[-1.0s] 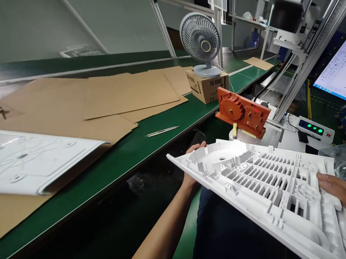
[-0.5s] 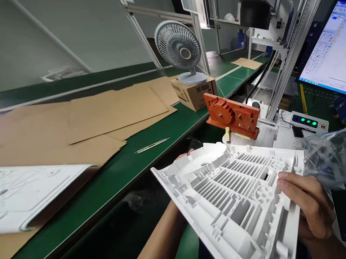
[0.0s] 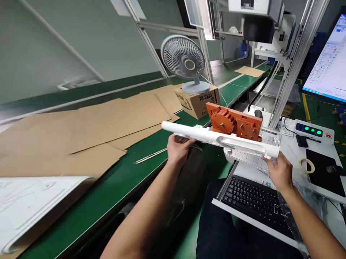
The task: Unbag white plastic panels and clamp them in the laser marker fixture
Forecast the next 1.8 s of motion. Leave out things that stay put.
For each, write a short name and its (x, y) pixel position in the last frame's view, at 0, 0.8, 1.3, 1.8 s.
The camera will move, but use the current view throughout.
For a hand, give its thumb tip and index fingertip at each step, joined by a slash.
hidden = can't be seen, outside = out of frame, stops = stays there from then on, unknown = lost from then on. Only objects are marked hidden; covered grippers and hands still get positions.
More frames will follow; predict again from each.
white plastic vented panel: (221, 140) (232, 125) (234, 123) (235, 124)
clear plastic bag: (305, 209) (275, 174) (274, 169) hidden
left hand: (196, 138)/(183, 133) (209, 121)/(200, 114) stops
right hand: (266, 155)/(268, 155) (258, 136)/(261, 138) (260, 133)/(263, 136) unknown

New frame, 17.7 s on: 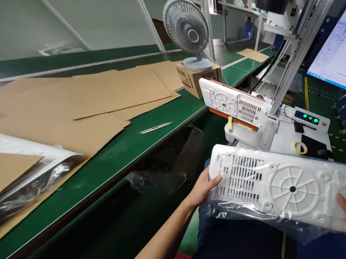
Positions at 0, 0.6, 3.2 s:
white panel in clear bag: (276, 187) (243, 226) (233, 190)
left hand: (220, 174)/(224, 164) (212, 209)/(206, 199) (209, 98)/(203, 95)

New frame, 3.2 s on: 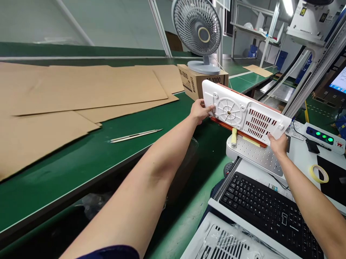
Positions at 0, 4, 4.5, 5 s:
white plastic vented panel: (244, 114) outside hidden hidden

